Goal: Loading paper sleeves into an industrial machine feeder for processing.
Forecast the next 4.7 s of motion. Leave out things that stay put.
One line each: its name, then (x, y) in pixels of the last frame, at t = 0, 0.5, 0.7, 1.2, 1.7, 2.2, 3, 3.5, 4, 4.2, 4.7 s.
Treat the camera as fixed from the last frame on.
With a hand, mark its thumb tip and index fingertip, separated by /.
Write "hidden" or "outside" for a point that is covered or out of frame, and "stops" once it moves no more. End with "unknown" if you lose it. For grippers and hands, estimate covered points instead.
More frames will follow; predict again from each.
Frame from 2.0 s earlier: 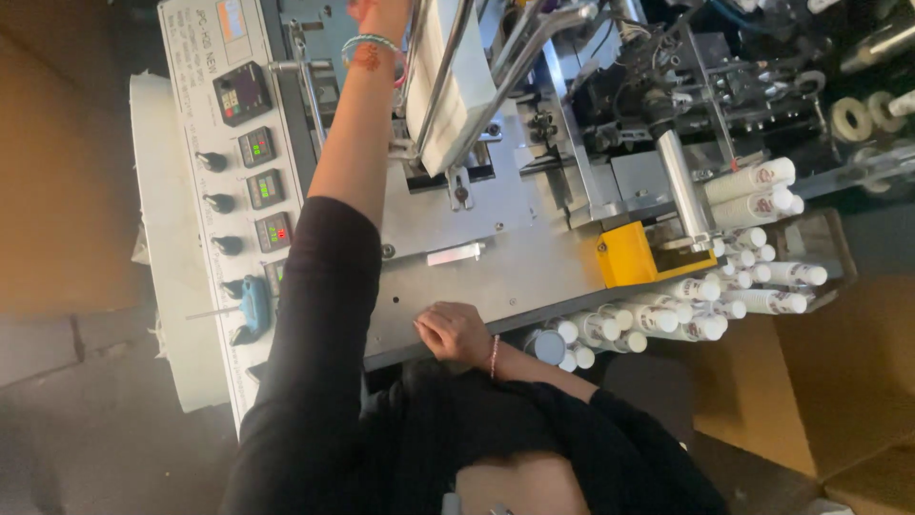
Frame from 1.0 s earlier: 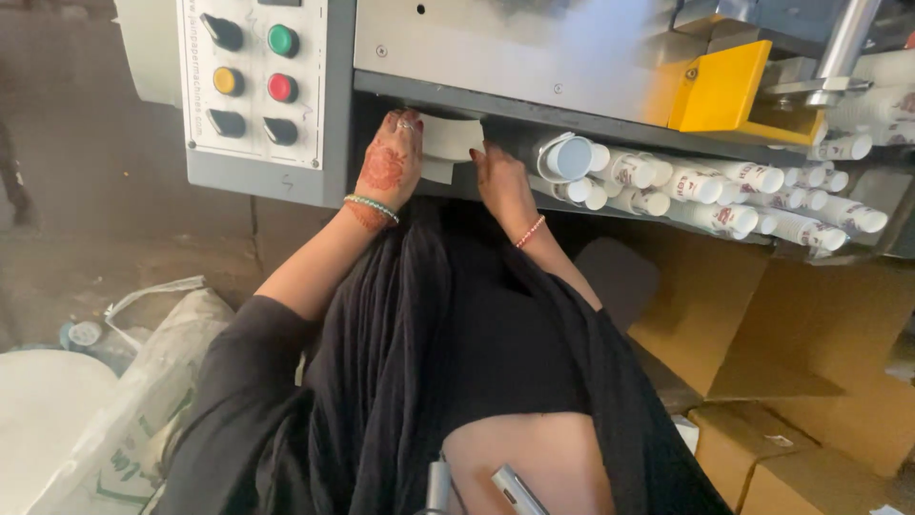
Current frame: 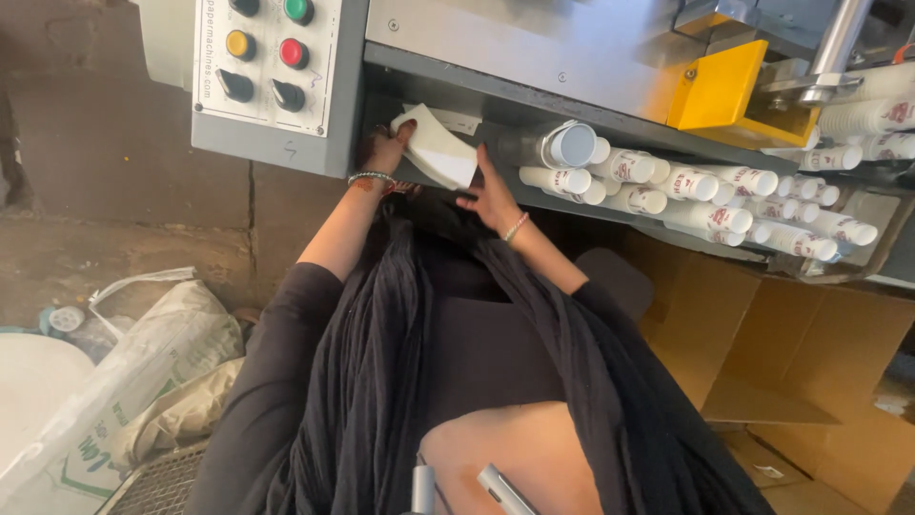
thick stack of printed paper sleeves: (436, 147) (435, 151) (426, 142) (424, 142) (420, 138) (467, 132) (687, 57) (684, 24) (696, 19) (692, 18) (684, 21)
left hand: (414, 122)/(396, 133) (415, 126)/(397, 135) (401, 119)/(390, 129) (396, 118)/(387, 130) (388, 114)/(382, 134) (369, 112)/(419, 110) (648, 33)/outside outside outside outside outside
right hand: (484, 149)/(465, 157) (472, 175)/(464, 170) (466, 163)/(470, 149) (469, 154)/(458, 142) (447, 155)/(460, 142) (491, 210)/(502, 135) (695, 145)/(712, 131) (681, 63)/(711, 54) (691, 62)/(722, 56) (688, 64)/(719, 55) (681, 64)/(711, 56)

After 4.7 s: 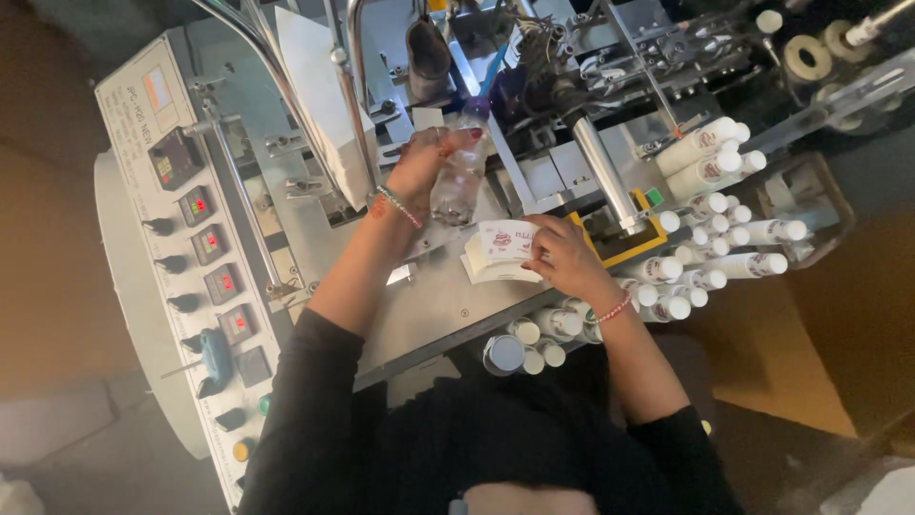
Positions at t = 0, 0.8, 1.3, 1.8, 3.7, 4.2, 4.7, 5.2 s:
clear plastic bottle with purple cap: (460, 172) (457, 152) (455, 83) (434, 54) hidden hidden hidden hidden
long stack of white paper cups: hidden hidden hidden hidden hidden outside (722, 321) (680, 365)
left hand: (473, 136)/(475, 142) (465, 118)/(472, 128) (472, 75)/(446, 66) (448, 52)/(424, 30) (639, 408)/(639, 400) (776, 352)/(731, 267) (615, 340)/(619, 344) (617, 357)/(596, 333)

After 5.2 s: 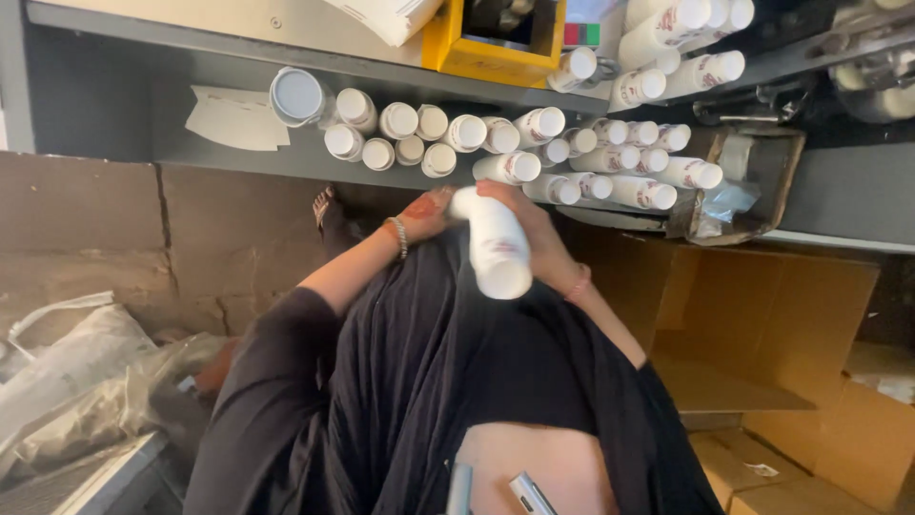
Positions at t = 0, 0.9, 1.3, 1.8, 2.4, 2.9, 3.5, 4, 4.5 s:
long stack of white paper cups: (493, 240) (533, 210) (531, 182) (537, 188) hidden hidden hidden hidden hidden
small bundle of printed paper sleeves: hidden hidden hidden hidden outside outside outside outside (94, 53)
left hand: (460, 221)/(457, 190) (422, 212)/(413, 214) (404, 216)/(394, 214) (298, 156)/(303, 152) (78, 68)/(99, 72) outside outside (92, 3)/outside (119, 88)/(129, 62)
right hand: (482, 239)/(482, 192) (506, 221)/(523, 196) (501, 190)/(513, 181) (488, 219)/(487, 213) outside outside (139, 5)/outside outside (71, 36)/outside

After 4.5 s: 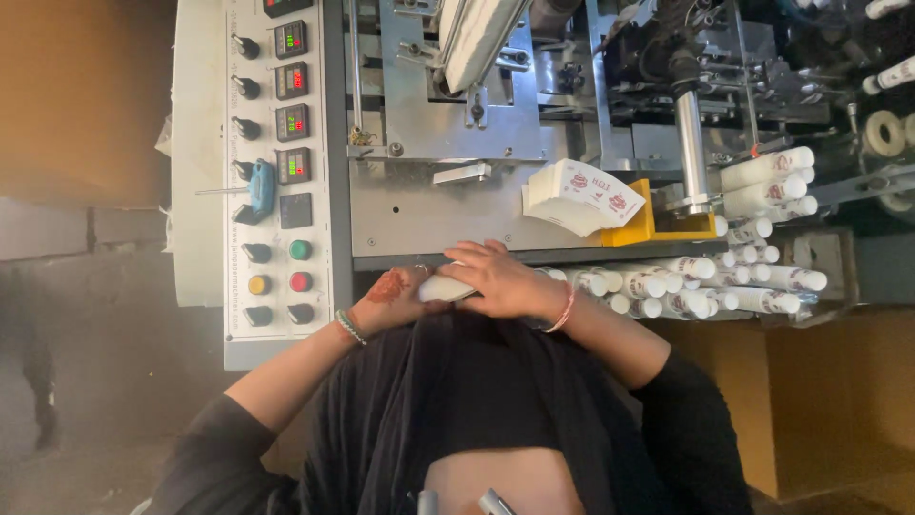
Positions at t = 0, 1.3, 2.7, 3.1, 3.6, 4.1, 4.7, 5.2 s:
small bundle of printed paper sleeves: (446, 289) (446, 221) (446, 221) (446, 221) (446, 221) (446, 216) (434, 223) (434, 223)
small bundle of printed paper sleeves: hidden (588, 166) (455, 291) (449, 281) (455, 196) hidden hidden hidden
small bundle of printed paper sleeves: hidden hidden hidden hidden hidden (587, 175) (513, 239) (455, 301)
left hand: (448, 306)/(439, 284) (456, 75)/(453, 75) (470, 316)/(463, 287) (455, 299)/(444, 285) (458, 214)/(441, 219) (440, 241)/(428, 202) (490, 262)/(488, 256) (467, 312)/(455, 297)
right hand: (464, 287)/(447, 270) (568, 202)/(571, 183) (476, 294)/(471, 284) (439, 262)/(465, 262) (470, 212)/(467, 188) (569, 192)/(575, 175) (519, 259)/(528, 245) (484, 291)/(475, 283)

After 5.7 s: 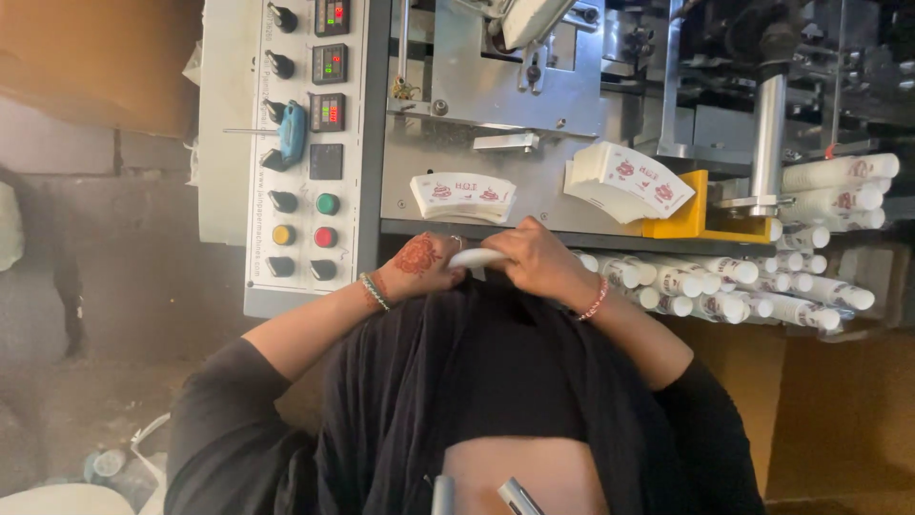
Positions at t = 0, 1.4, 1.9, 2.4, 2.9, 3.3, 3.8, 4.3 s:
small bundle of printed paper sleeves: (463, 196) (472, 188) (464, 196) (464, 196) (464, 196) (466, 205) (479, 209) (475, 194)
small bundle of printed paper sleeves: hidden (676, 155) (508, 267) (478, 267) (465, 252) (467, 182) hidden hidden
left hand: (463, 271)/(463, 254) (467, 219)/(477, 207) (480, 288)/(488, 268) (486, 288)/(478, 257) (466, 267)/(460, 247) (467, 201)/(453, 167) (455, 222)/(465, 188) (464, 212)/(467, 177)
right hand: (496, 272)/(482, 247) (649, 184)/(676, 162) (519, 282)/(517, 249) (495, 279)/(485, 256) (457, 232)/(484, 237) (478, 197)/(479, 166) (479, 235)/(489, 195) (486, 218)/(491, 151)

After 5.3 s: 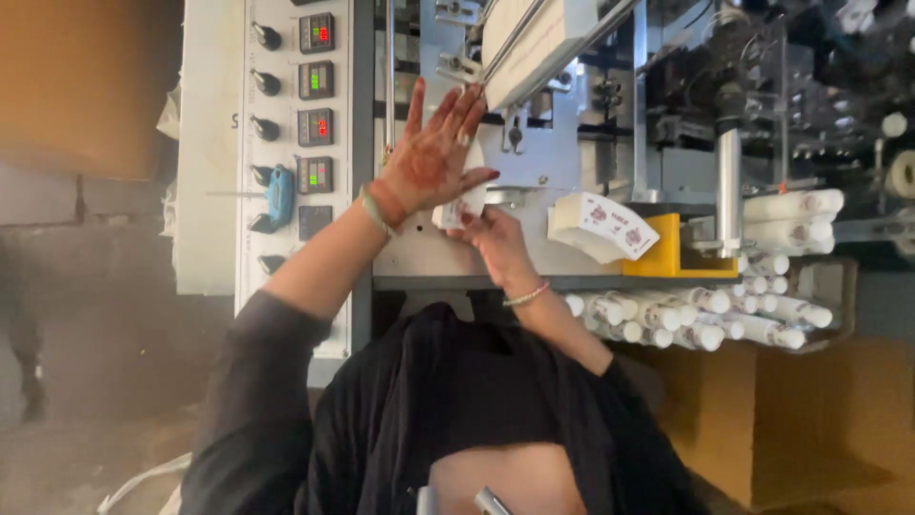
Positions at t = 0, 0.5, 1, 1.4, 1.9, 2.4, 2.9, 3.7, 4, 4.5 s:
small bundle of printed paper sleeves: (460, 193) (482, 161) outside outside hidden hidden hidden hidden hidden hidden
small bundle of printed paper sleeves: hidden hidden hidden hidden (603, 210) (577, 242) (473, 316) (477, 251) stops
left hand: (495, 172)/(479, 96) (467, 156)/(444, 66) (441, 214)/(434, 208) (434, 229)/(430, 223) (426, 254)/(419, 247) (497, 290)/(496, 290) (481, 347)/(474, 326) outside outside (505, 4)/outside
right hand: (467, 231)/(471, 223) (505, 206)/(505, 186) outside (557, 82)/(547, 24) (596, 244)/(598, 218) (582, 273)/(595, 272) (501, 321)/(494, 311) (507, 107)/(529, 106) (486, 96)/(524, 77) (497, 91)/(528, 81)

